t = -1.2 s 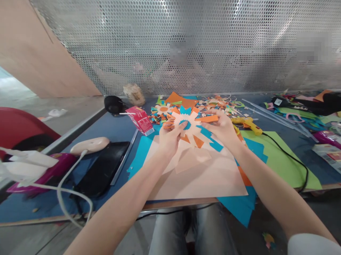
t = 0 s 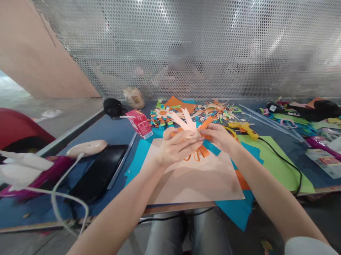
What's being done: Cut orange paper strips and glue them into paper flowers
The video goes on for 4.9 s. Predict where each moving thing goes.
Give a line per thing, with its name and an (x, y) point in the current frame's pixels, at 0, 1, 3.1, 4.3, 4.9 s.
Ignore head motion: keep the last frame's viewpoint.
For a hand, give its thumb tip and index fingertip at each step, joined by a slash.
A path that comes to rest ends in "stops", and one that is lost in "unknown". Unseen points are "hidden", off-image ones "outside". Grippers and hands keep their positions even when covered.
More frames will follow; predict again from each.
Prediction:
peach paper flower with blue center: (190, 131) (184, 129) (183, 124) (179, 123) (180, 123)
yellow hot glue gun: (244, 128) (244, 128) (242, 125) (210, 114) (206, 115)
left hand: (191, 142)/(204, 145) (185, 126)/(179, 128) (186, 126)/(180, 124) (184, 127)/(180, 127) (184, 128)/(180, 126)
right hand: (199, 131)/(200, 131) (199, 127)/(200, 123) (237, 128)/(248, 126) (213, 123)/(217, 118) (212, 123)/(213, 116)

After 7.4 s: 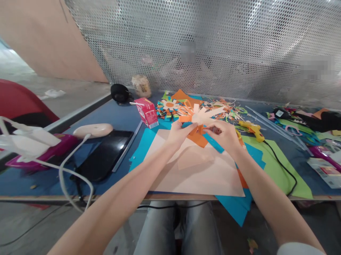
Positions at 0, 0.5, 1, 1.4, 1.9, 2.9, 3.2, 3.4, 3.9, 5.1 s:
peach paper flower with blue center: (199, 118) (201, 119) (201, 120) (200, 120) (203, 117) (200, 123) (201, 125) (201, 125) (200, 125) (201, 122)
left hand: (199, 125)/(193, 124) (202, 127)/(197, 123) (202, 127)/(197, 125) (197, 124)/(193, 121) (195, 116)/(193, 116) (199, 126)/(192, 122) (201, 128)/(194, 125) (201, 129)/(193, 126) (201, 128)/(193, 125) (192, 125)/(197, 124)
right hand: (205, 130)/(206, 130) (205, 130)/(206, 132) (205, 131)/(208, 131) (214, 126)/(208, 122) (215, 120)/(215, 119) (213, 122)/(213, 117) (213, 122)/(213, 120) (213, 123)/(214, 120) (216, 119)/(215, 119) (217, 127)/(209, 118)

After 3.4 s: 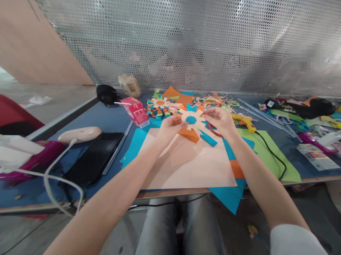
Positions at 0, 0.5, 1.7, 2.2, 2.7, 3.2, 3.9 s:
left hand: (191, 124)/(183, 122) (191, 124)/(183, 121) (181, 121)/(187, 120) (187, 121)/(180, 119) stops
right hand: (202, 117)/(204, 114) (204, 113)/(205, 113) (206, 121)/(198, 112) (205, 116)/(204, 106) (205, 115)/(206, 110) (205, 114)/(208, 109) (206, 113)/(211, 106)

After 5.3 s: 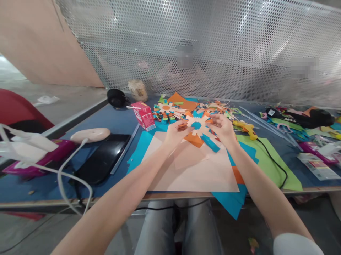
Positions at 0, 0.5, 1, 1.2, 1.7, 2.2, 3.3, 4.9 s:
peach paper flower with blue center: (196, 125) (184, 113) (179, 113) (188, 134) (190, 154) stops
red and yellow scissors: (215, 132) (215, 132) (217, 132) (217, 131) (227, 117) (240, 113) (237, 113) (221, 120)
orange paper rectangle: (194, 140) (194, 140) (194, 140) (192, 137) (188, 131) (189, 133) (185, 119) (171, 133)
left hand: (195, 128)/(189, 127) (183, 117)/(178, 117) (175, 113)/(172, 116) (188, 128)/(184, 130) (191, 138)/(180, 143) (185, 136)/(184, 130) (180, 124)/(181, 113) (210, 140)/(208, 130)
right hand: (206, 124)/(209, 118) (213, 117)/(215, 114) (219, 134)/(220, 129) (220, 134)/(221, 130) (230, 123)/(229, 115) (237, 105)/(234, 114) (230, 112)/(234, 110) (216, 121)/(222, 119)

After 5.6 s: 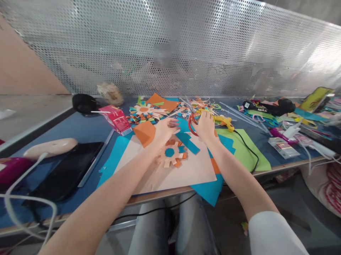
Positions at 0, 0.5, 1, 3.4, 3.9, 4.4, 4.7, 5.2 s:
red and yellow scissors: (193, 120) (199, 114) hidden hidden hidden (202, 110) (199, 113) (189, 118)
orange paper rectangle: (145, 132) (145, 132) (145, 132) (145, 132) (152, 136) (148, 124) (133, 94) (133, 110)
left hand: (179, 129)/(179, 123) (185, 133)/(190, 130) (183, 129)/(189, 126) (167, 113)/(166, 117) (162, 138)/(146, 130) (150, 124)/(148, 119) (153, 104)/(152, 97) (165, 119)/(160, 109)

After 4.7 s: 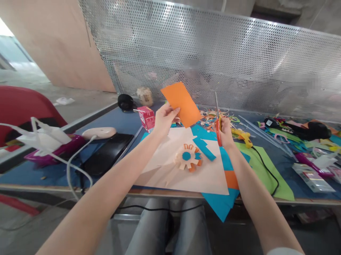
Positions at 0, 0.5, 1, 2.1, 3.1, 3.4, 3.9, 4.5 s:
red and yellow scissors: (218, 124) (208, 128) (215, 126) (213, 128) (207, 132) stops
orange paper rectangle: (181, 104) (182, 117) (178, 115) (190, 130) (179, 118) stops
left hand: (181, 110)/(180, 104) (187, 125)/(183, 115) (184, 120)/(184, 119) (192, 133)/(190, 134) (184, 121)/(182, 122) stops
right hand: (211, 124)/(219, 123) (203, 130)/(211, 127) (205, 127)/(216, 125) (203, 128)/(213, 126) (198, 132)/(205, 135) stops

